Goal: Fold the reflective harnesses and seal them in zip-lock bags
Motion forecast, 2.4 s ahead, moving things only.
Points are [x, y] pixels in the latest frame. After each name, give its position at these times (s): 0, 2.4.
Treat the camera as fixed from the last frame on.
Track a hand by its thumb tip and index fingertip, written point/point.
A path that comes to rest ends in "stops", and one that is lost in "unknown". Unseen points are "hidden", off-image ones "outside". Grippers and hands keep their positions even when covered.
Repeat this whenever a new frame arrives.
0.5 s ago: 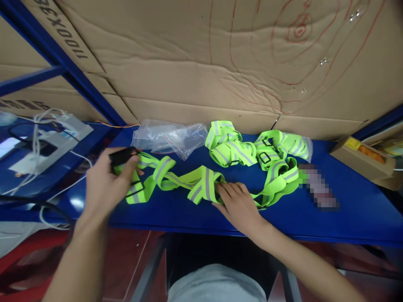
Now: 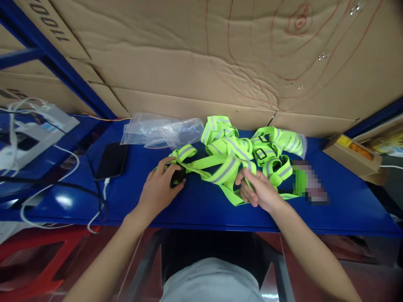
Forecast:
neon green reflective harness: [222, 170] [183, 176]
right hand: [242, 168]/[236, 185] [308, 175]/[305, 167]

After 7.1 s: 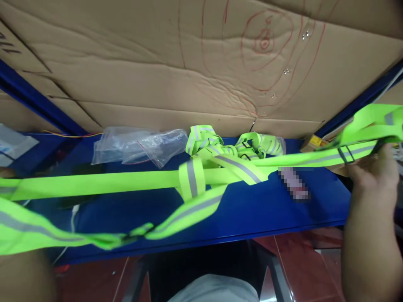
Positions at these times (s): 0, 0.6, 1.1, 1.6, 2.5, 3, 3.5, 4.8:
neon green reflective harness: hidden [209, 174] [208, 192] [210, 169] [193, 182] [202, 182] [203, 181] [192, 126]

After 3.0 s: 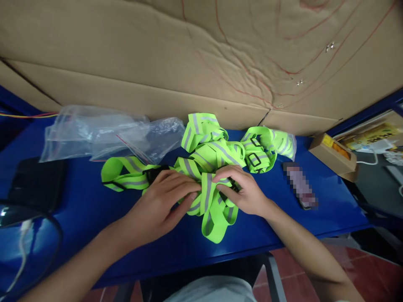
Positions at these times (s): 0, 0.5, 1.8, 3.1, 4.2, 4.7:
neon green reflective harness: [205, 193] [206, 192] [200, 124] [195, 130] [196, 158] [202, 155]
left hand: [193, 197]/[202, 193] [198, 205]/[193, 211] unknown
right hand: [218, 186]/[214, 184] [235, 174]/[228, 170] [352, 16]/[349, 7] [272, 136]/[258, 142] [215, 166]/[212, 161] [222, 165]/[225, 166]

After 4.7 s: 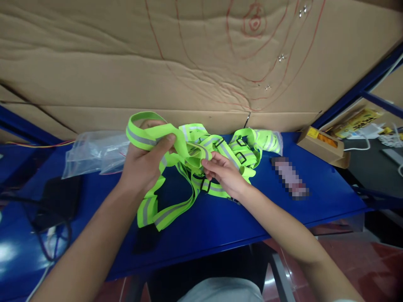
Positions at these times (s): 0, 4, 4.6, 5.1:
neon green reflective harness: [183, 155] [213, 171] [199, 188] [201, 181]
left hand: [179, 136]/[166, 131] [117, 163]/[110, 155] [152, 202]/[156, 195] [131, 217]/[133, 210]
right hand: [200, 162]/[208, 164] [244, 91]/[248, 108] [216, 196]/[215, 199] [222, 200]/[217, 183]

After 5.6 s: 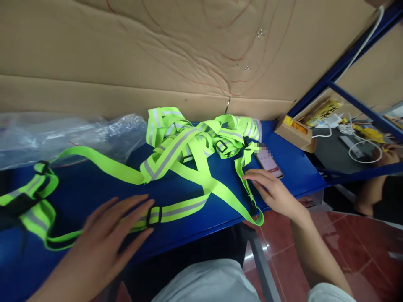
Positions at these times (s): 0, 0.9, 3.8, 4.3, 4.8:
neon green reflective harness: [200, 172] [186, 175] [186, 178] [183, 182] [172, 187]
left hand: [143, 231]/[155, 205] outside unknown
right hand: [255, 183]/[242, 179] [236, 147]/[244, 154] [325, 138]/[315, 138] [307, 134]/[301, 129] [253, 150]/[244, 131]

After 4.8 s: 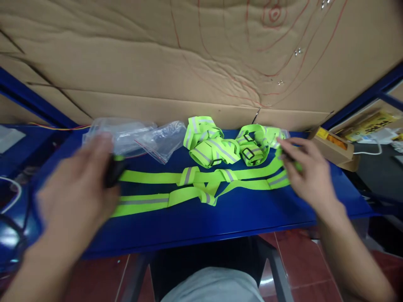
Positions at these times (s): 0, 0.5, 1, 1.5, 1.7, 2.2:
neon green reflective harness: [208, 185] [207, 177] stops
left hand: [115, 174]/[110, 134] [200, 167]/[199, 137] [195, 174]/[195, 140] [194, 171]/[190, 139] stops
right hand: [284, 160]/[275, 141] [222, 161]/[221, 135] [220, 166]/[222, 138] [218, 166]/[219, 138] stops

